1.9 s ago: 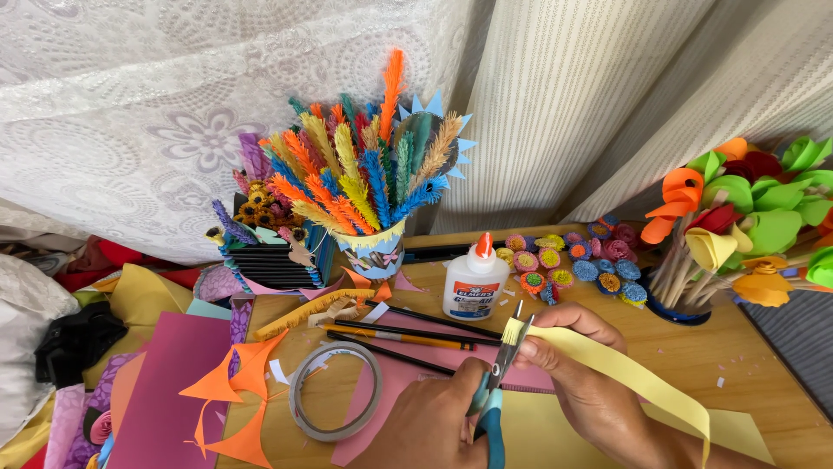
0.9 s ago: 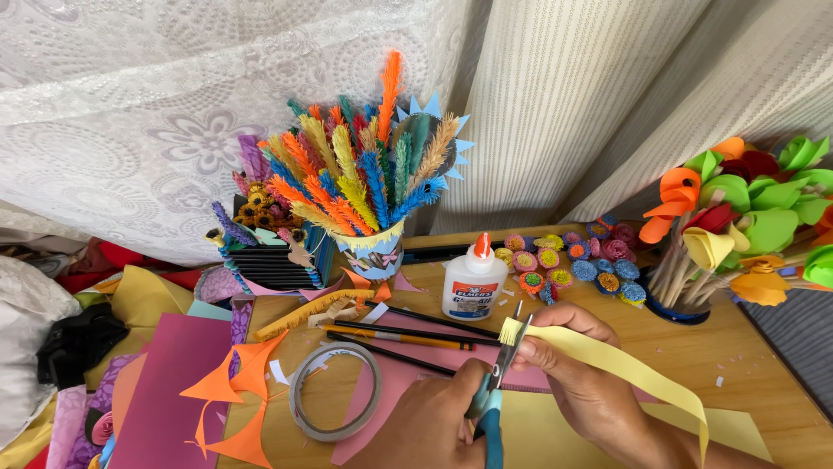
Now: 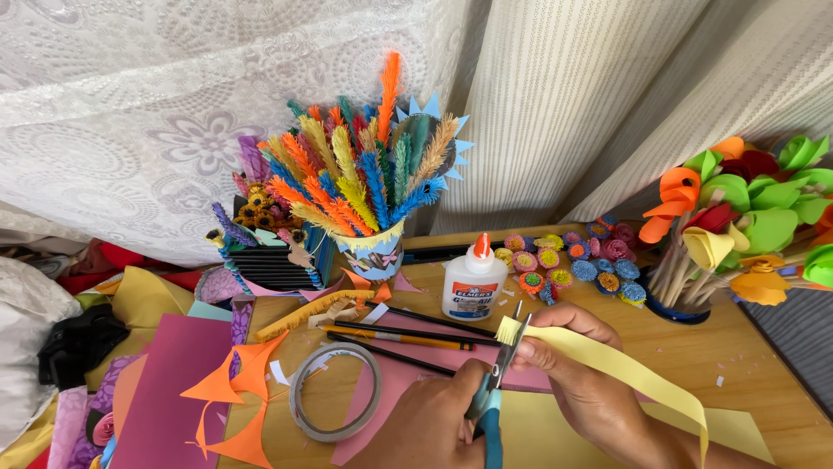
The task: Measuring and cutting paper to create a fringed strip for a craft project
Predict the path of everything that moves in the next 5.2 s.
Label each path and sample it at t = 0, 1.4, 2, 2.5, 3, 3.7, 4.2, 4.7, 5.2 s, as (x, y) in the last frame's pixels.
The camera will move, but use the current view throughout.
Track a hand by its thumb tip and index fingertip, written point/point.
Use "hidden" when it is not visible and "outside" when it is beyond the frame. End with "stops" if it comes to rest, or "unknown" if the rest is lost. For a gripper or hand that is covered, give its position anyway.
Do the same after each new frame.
right hand: (524, 347)/(533, 330) (525, 344)/(525, 334) (527, 344)/(529, 335) (527, 348)/(531, 329) (524, 349)/(529, 331) (527, 342)/(530, 335) (525, 345)/(527, 350) (523, 348)/(522, 338) (524, 346)/(529, 351)

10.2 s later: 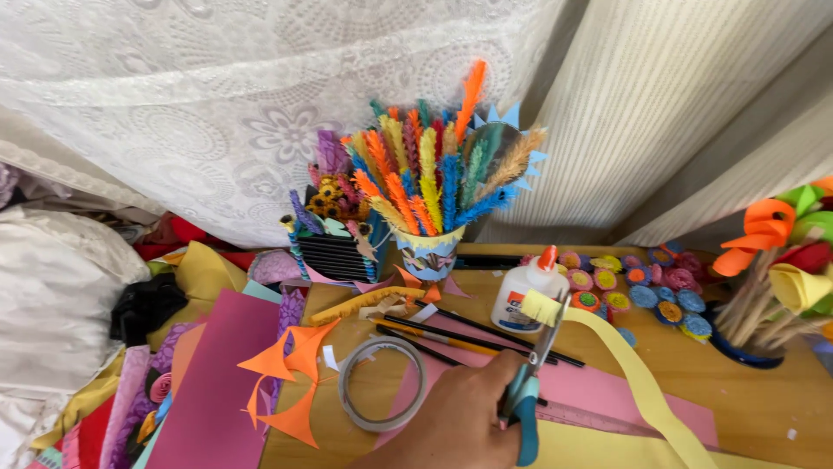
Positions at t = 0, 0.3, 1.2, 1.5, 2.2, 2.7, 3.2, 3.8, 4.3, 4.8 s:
teal-handled scissors: (532, 366) (524, 367) (535, 385) (536, 386) (466, 332) (453, 322) (470, 329) (524, 381) (536, 391) (537, 397)
yellow paper strip: (638, 374) (603, 319) (668, 390) (707, 347) (665, 365) (680, 355) (652, 418) (693, 379) (673, 394) (679, 386)
left hand: (521, 422)/(527, 401) (517, 422)/(517, 396) (544, 444)/(544, 408) (549, 455)/(534, 404) (523, 377)/(505, 337) (506, 367)/(496, 328) (516, 381)/(506, 341) (548, 443)/(508, 395) (558, 454)/(522, 405) outside/(525, 413)
right hand: (772, 443)/(690, 400) (580, 397)/(558, 367) (602, 376)/(620, 353) (627, 344)/(634, 323) (596, 358)/(566, 339) (682, 337)/(616, 319) (553, 402)/(541, 398) (621, 343)/(603, 334) (586, 369)/(593, 359) (609, 351)/(608, 332)

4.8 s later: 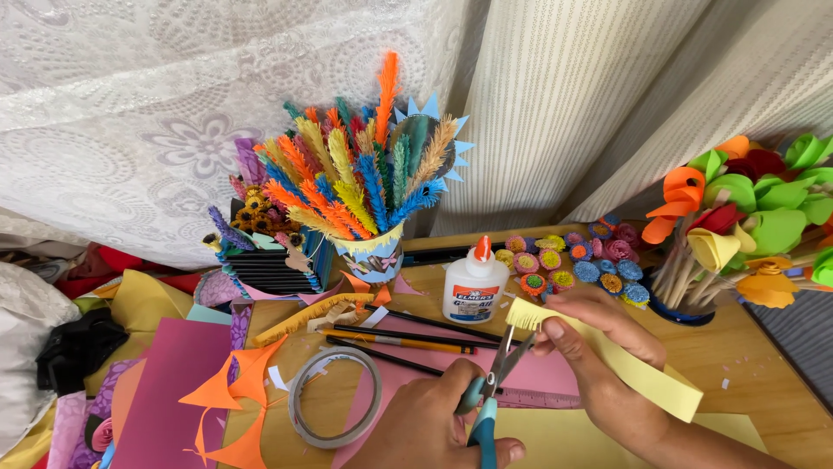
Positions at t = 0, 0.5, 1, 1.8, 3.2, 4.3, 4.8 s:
yellow paper strip: (616, 357) (632, 366) (623, 360) (615, 365) (624, 356) (621, 366) (618, 369)
left hand: (521, 455)/(482, 402) (523, 442)/(489, 403) (505, 448)/(491, 403) (495, 446)/(483, 398) (500, 446)/(482, 404) stops
right hand: (551, 331)/(548, 313) (568, 331)/(551, 330) (550, 338)/(550, 331) (548, 340)/(554, 330) (551, 337)/(558, 320) (547, 343)/(555, 327) (543, 346)/(550, 330)

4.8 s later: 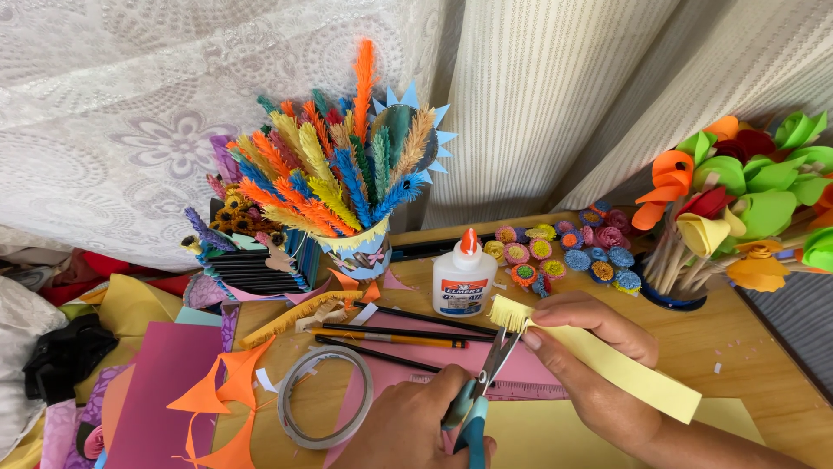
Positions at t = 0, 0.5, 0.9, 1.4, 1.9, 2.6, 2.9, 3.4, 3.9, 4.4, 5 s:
left hand: (491, 447)/(472, 404) (478, 440)/(461, 393) (500, 456)/(488, 414) (474, 434)/(469, 381) (475, 432)/(472, 387) (477, 428)/(470, 395) (474, 426)/(470, 392) (465, 431)/(466, 400) (465, 432)/(470, 399) (467, 431)/(470, 399) (479, 441)/(476, 392)

